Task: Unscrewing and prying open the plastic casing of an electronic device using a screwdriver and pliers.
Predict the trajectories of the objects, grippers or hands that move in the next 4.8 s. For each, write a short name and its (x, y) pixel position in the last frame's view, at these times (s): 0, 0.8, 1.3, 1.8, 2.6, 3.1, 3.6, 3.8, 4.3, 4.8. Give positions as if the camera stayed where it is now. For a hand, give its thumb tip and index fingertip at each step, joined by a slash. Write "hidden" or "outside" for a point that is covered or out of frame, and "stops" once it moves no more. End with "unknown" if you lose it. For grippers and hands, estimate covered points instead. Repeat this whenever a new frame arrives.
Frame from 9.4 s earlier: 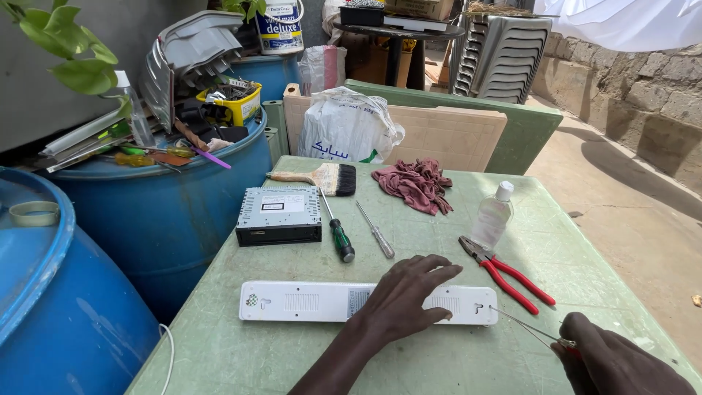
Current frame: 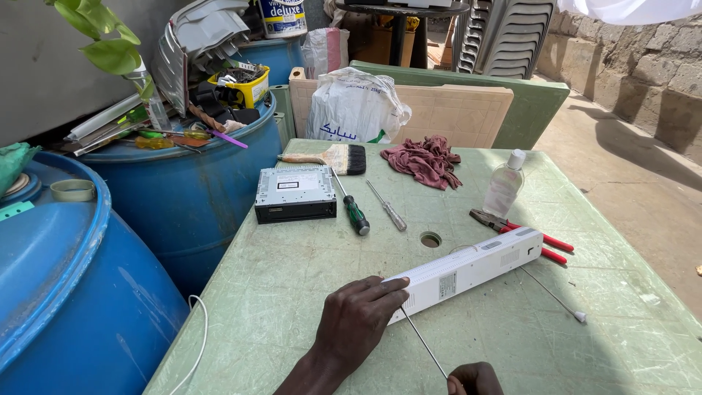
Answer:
long white plastic electronic device: (455, 274) (440, 265) stops
red-handled screwdriver: (441, 370) (405, 235) (385, 214) (368, 210) (374, 223) stops
left hand: (399, 296)/(406, 293) (378, 271)/(391, 261) (380, 250)/(387, 250) (377, 251)/(368, 258) (383, 252)/(379, 253) (374, 254)/(381, 251) (383, 257)/(372, 260) (382, 257)/(370, 261) (379, 253)/(384, 255) (383, 257)/(381, 254)
right hand: (449, 369)/(447, 380) (397, 229)/(423, 234) (370, 197)/(377, 191) (366, 193)/(378, 202) (359, 232)/(362, 224) (368, 233)/(379, 244) (368, 239)/(373, 251) (366, 239)/(385, 247) (373, 234)/(382, 248) (368, 235)/(376, 248)

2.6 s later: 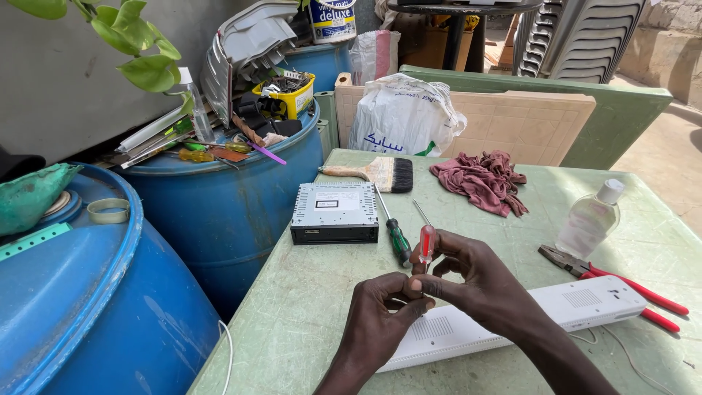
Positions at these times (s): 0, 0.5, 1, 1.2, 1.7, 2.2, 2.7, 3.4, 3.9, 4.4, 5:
red-handled screwdriver: (426, 270) (436, 261) (427, 272) (426, 268) (433, 262) (432, 266) (432, 271) (438, 270) (430, 266) (414, 278) (495, 229)
left hand: (434, 301)/(429, 302) (423, 304)/(431, 301) (433, 306)/(420, 310) (431, 306)/(416, 311) (428, 302)/(435, 305) (433, 307)/(431, 304) (434, 305)/(417, 311) (430, 306)/(431, 304) (433, 309)/(426, 306) (436, 306)/(419, 312) (434, 371)/(414, 305)
right hand: (407, 280)/(410, 269) (416, 278)/(429, 292) (417, 290)/(422, 303) (414, 286)/(437, 298) (424, 283)/(434, 300) (418, 283)/(426, 299) (410, 293)/(425, 302) (415, 287)/(428, 295) (418, 280)/(431, 294) (411, 288)/(420, 294) (468, 244)/(468, 264)

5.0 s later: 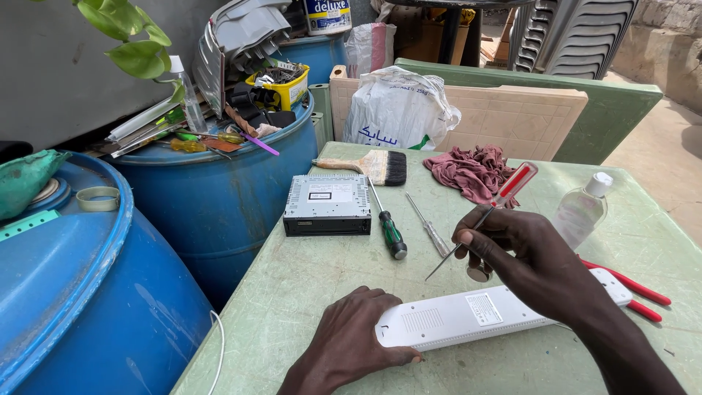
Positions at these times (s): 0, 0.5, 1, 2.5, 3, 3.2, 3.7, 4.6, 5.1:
long white plastic electronic device: (501, 309) (511, 322) (509, 318) (506, 314) (509, 312) (510, 312) (510, 315) (501, 323) (505, 323)
red-handled screwdriver: (483, 219) (478, 244) (444, 293) (428, 280) (435, 274) (432, 273) (427, 273) (426, 286) (426, 287)
left hand: (422, 359)/(405, 295) (412, 355)/(405, 313) (411, 355)/(407, 312) (425, 323)/(428, 314) (429, 317)/(427, 320) (427, 318)/(426, 320) (428, 317)/(427, 316) (428, 324)/(427, 319) (428, 326)/(423, 323)
right hand: (457, 234)/(457, 254) (457, 250)/(460, 279) (439, 308)/(443, 305) (414, 288)/(428, 314) (416, 244)/(451, 270) (413, 244)/(445, 270) (422, 249)/(410, 243) (420, 261)/(459, 258) (438, 283)/(444, 268)

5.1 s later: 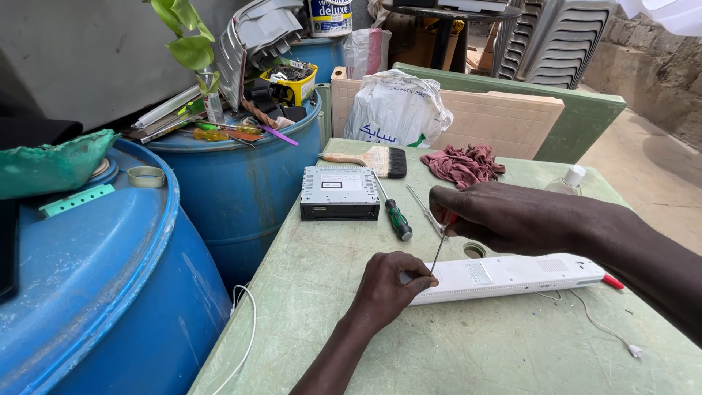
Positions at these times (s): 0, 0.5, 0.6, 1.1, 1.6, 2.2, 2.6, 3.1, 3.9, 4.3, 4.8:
red-handled screwdriver: (440, 244) (443, 247) (442, 248) (449, 242) (450, 249) (449, 241) (443, 242) (436, 233) (429, 228) (444, 233) (443, 233)
left hand: (436, 284)/(431, 282) (436, 283)/(429, 282) (436, 285)/(431, 282) (439, 284)/(427, 285) (437, 274)/(447, 278) (442, 270)/(441, 268) (438, 270)/(444, 266) (445, 274)/(419, 277) (445, 276)/(414, 277) (436, 269)/(438, 273) (442, 274)/(433, 272)
right hand: (450, 240)/(454, 228) (437, 228)/(471, 232) (449, 232)/(470, 232) (440, 220)/(481, 226) (459, 248)/(446, 236) (433, 220)/(477, 220) (449, 223)/(450, 236) (429, 216)/(445, 219) (418, 209)/(440, 208) (433, 214)/(434, 204) (447, 212)/(458, 225)

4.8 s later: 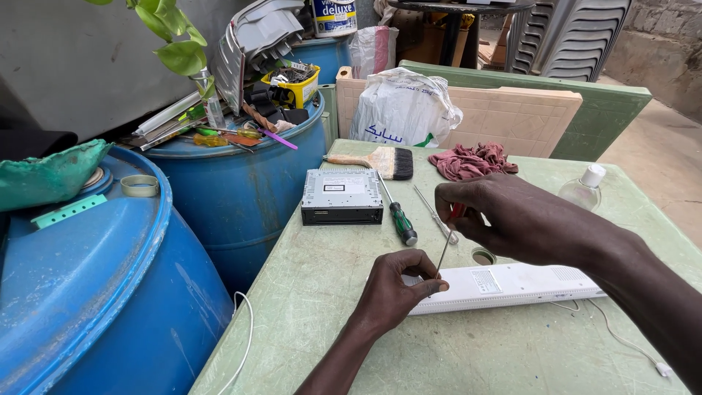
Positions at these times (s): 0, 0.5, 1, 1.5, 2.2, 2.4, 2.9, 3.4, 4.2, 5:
long white plastic electronic device: (502, 286) (500, 287) (503, 287) (504, 287) (504, 290) (505, 289) (488, 288) (501, 291) (498, 284) (495, 283)
red-handled screwdriver: (448, 241) (428, 241) (441, 244) (443, 243) (450, 253) (444, 247) (462, 230) (418, 254) (391, 256) (372, 236)
left hand: (449, 284)/(439, 282) (448, 284)/(422, 286) (443, 281)/(449, 279) (445, 285)/(441, 282) (442, 285)/(448, 283) (448, 287)/(430, 288) (395, 315)/(379, 258) (390, 320)/(388, 277) (391, 310)/(383, 267) (389, 307)/(377, 266)
right hand: (452, 218)/(464, 232) (428, 223)/(446, 218) (441, 217)/(440, 226) (453, 218)/(446, 235) (448, 253)/(437, 224) (427, 232)/(457, 224) (472, 219)/(468, 225) (431, 250)/(431, 255) (402, 256)/(398, 252) (358, 218)/(383, 217)

